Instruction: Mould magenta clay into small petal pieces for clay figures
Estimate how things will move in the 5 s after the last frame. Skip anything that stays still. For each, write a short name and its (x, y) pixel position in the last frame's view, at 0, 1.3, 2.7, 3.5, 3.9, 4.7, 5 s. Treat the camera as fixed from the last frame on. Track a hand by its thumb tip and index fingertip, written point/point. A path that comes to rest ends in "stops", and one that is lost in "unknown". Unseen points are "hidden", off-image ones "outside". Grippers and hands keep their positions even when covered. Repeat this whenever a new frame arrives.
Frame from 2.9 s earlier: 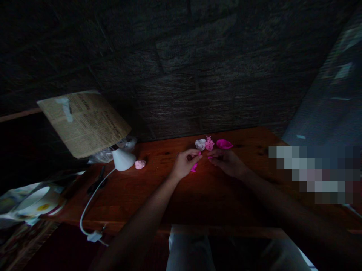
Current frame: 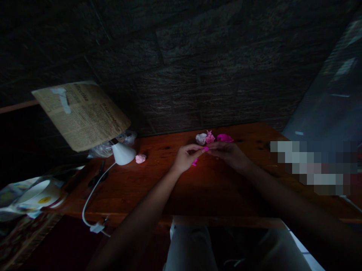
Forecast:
left hand: (206, 151)/(206, 150) (207, 152)/(208, 150) (210, 154)/(208, 153) (209, 155)/(207, 153) (209, 155)/(207, 153) (209, 153)/(207, 152) (197, 160)/(197, 153)

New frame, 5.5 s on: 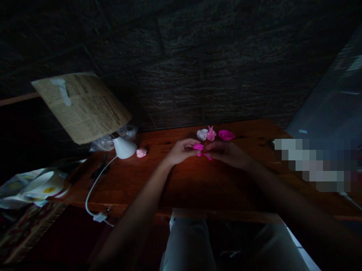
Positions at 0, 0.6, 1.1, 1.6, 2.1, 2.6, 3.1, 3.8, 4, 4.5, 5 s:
small magenta clay lump: (198, 148) (201, 148) (201, 148) (200, 139) (195, 148) (197, 155) stops
tiny magenta clay piece: hidden hidden hidden hidden (211, 142) (207, 146) (206, 145) (206, 145) (206, 145) (208, 148) (208, 149)
left hand: (201, 154)/(201, 145) (204, 153)/(202, 144) (206, 156)/(202, 147) (198, 140)/(195, 137) (198, 154)/(202, 146) (206, 150)/(207, 147) (206, 147)/(206, 145) (207, 148)/(206, 146) (206, 147)/(206, 146) (207, 149)/(209, 147) (210, 155)/(214, 147)
right hand: (206, 156)/(204, 153) (207, 155)/(203, 155) (207, 152)/(206, 153) (211, 143)/(210, 144) (212, 143)/(211, 140) (208, 146)/(206, 146) (208, 146)/(207, 147) (208, 147)/(205, 148) (207, 148)/(206, 149) (206, 148)/(204, 152) (208, 149)/(209, 152)

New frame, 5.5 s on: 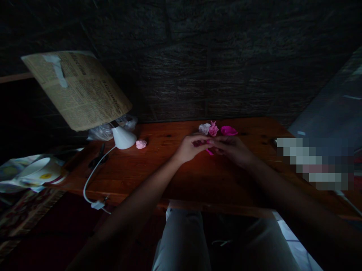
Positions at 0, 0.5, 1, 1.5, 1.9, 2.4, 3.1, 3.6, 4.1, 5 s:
left hand: (213, 146)/(213, 141) (212, 145)/(211, 142) (211, 144)/(211, 140) (212, 139)/(211, 141) (211, 139)/(209, 143) (210, 140)/(207, 148) (210, 138)/(208, 145) (210, 140)/(204, 149) (210, 136)/(206, 148) (211, 136)/(209, 149)

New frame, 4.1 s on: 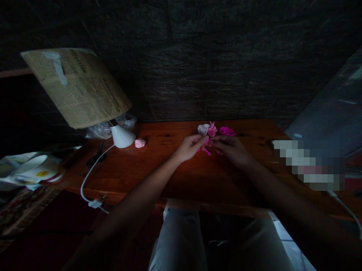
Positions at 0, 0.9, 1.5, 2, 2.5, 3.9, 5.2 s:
left hand: (209, 137)/(204, 148) (209, 137)/(207, 149) (209, 141)/(206, 146) (193, 132)/(193, 137) (197, 145)/(198, 148) (211, 142)/(211, 142) (209, 143)/(208, 145)

